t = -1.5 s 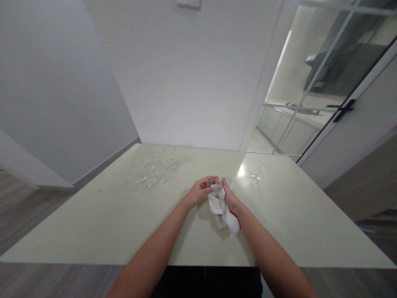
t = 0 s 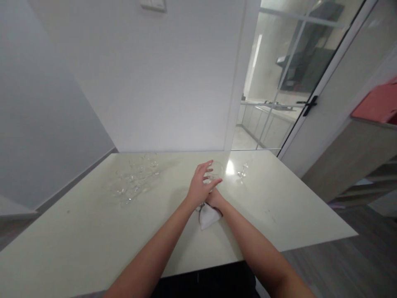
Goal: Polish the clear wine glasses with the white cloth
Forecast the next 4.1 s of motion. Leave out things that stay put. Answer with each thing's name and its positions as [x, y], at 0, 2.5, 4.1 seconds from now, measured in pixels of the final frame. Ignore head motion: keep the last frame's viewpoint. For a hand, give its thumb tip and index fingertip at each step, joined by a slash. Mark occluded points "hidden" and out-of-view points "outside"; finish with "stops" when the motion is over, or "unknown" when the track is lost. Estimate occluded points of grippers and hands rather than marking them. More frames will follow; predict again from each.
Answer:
white cloth: hidden [208, 209] [208, 195]
clear wine glass: [212, 176] [244, 177] [244, 177]
left hand: [220, 179]/[212, 162] [198, 181]/[196, 175] unknown

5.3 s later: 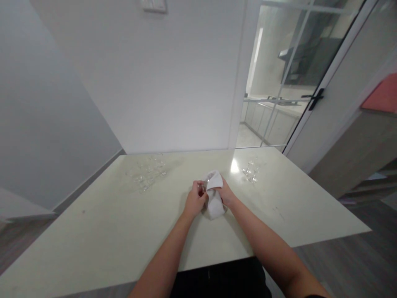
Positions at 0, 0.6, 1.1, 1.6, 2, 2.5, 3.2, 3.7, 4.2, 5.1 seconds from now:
white cloth: [215, 196] [215, 195] [215, 196] [216, 194] [216, 195] [216, 196] [218, 201] [224, 194] [221, 200] [224, 205]
clear wine glass: [209, 184] [210, 188] [210, 188] [210, 187] [210, 188] [210, 189] [207, 191] [209, 187] [207, 191] [209, 195]
left hand: [209, 193]/[206, 186] [211, 188]/[211, 192] [212, 191]/[212, 190] [207, 185]/[205, 187] [208, 189]/[205, 190] [209, 190]/[206, 194] [193, 178]/[198, 188] [189, 178]/[195, 186] [189, 178]/[195, 185] [191, 180]/[198, 188]
right hand: [210, 187]/[212, 177] [212, 183]/[213, 177] [212, 182]/[213, 176] [217, 177]/[217, 177] [215, 179]/[217, 178] [214, 182]/[216, 177] [217, 175]/[211, 182] [230, 171]/[216, 173] [211, 187]/[212, 189] [212, 194]/[213, 190]

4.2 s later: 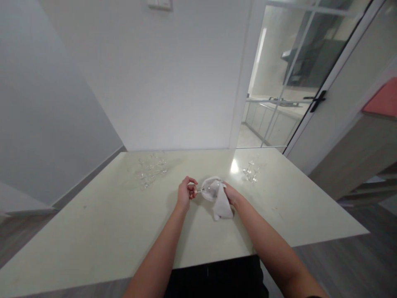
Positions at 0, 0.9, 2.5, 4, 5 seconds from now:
white cloth: [221, 199] [224, 204] [222, 198] [211, 211] [212, 210]
left hand: [190, 176]/[196, 184] [192, 178]/[199, 186] [193, 176]/[199, 183] [203, 182]/[203, 176] [203, 182]/[204, 177]
right hand: [212, 186]/[212, 188] [213, 193]/[214, 189] [221, 172]/[212, 182] [198, 197]/[198, 194] [201, 196]/[199, 197]

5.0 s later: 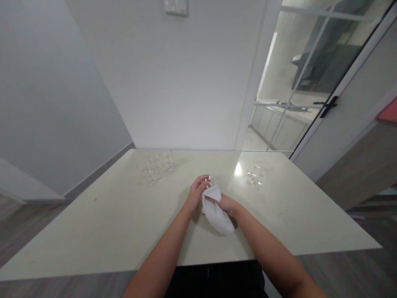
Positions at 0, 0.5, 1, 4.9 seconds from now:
white cloth: [215, 211] [213, 209] [215, 196] [221, 186]
clear wine glass: [208, 187] [206, 185] [202, 181] [263, 184]
left hand: [208, 182]/[208, 178] [204, 180]/[203, 175] [198, 177]/[195, 171] [225, 182]/[217, 172]
right hand: [204, 196]/[203, 197] [204, 195]/[202, 194] [217, 178]/[205, 185] unknown

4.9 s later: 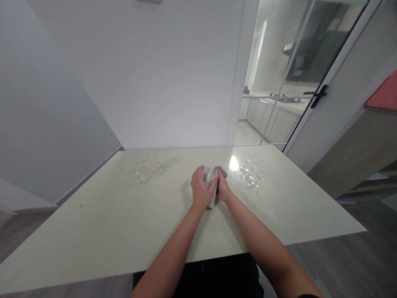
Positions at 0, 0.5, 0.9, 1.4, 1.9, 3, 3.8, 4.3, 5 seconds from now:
white cloth: [212, 184] [211, 187] [215, 182] [215, 181] [216, 180] [211, 188] [212, 180] [205, 185] [203, 187]
clear wine glass: [138, 176] [138, 176] [138, 176] [138, 176] [135, 175] [201, 186] [201, 183] [198, 186] [197, 188]
left hand: [216, 180]/[208, 170] [213, 182]/[215, 176] [186, 174]/[182, 168] [149, 172]/[122, 177] [141, 174]/[131, 172] [191, 177]/[191, 187] [201, 184]/[196, 180] [194, 179]/[191, 185] [194, 180]/[193, 189]

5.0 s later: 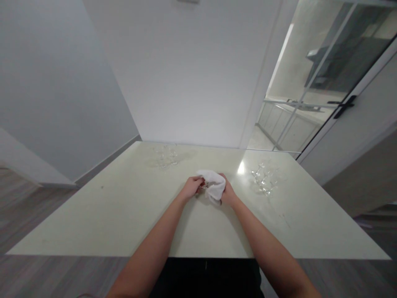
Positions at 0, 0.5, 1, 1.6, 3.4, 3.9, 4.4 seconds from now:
white cloth: [214, 185] [214, 186] [216, 191] [218, 198] stops
right hand: [210, 190]/[212, 178] [224, 175]/[216, 176] unknown

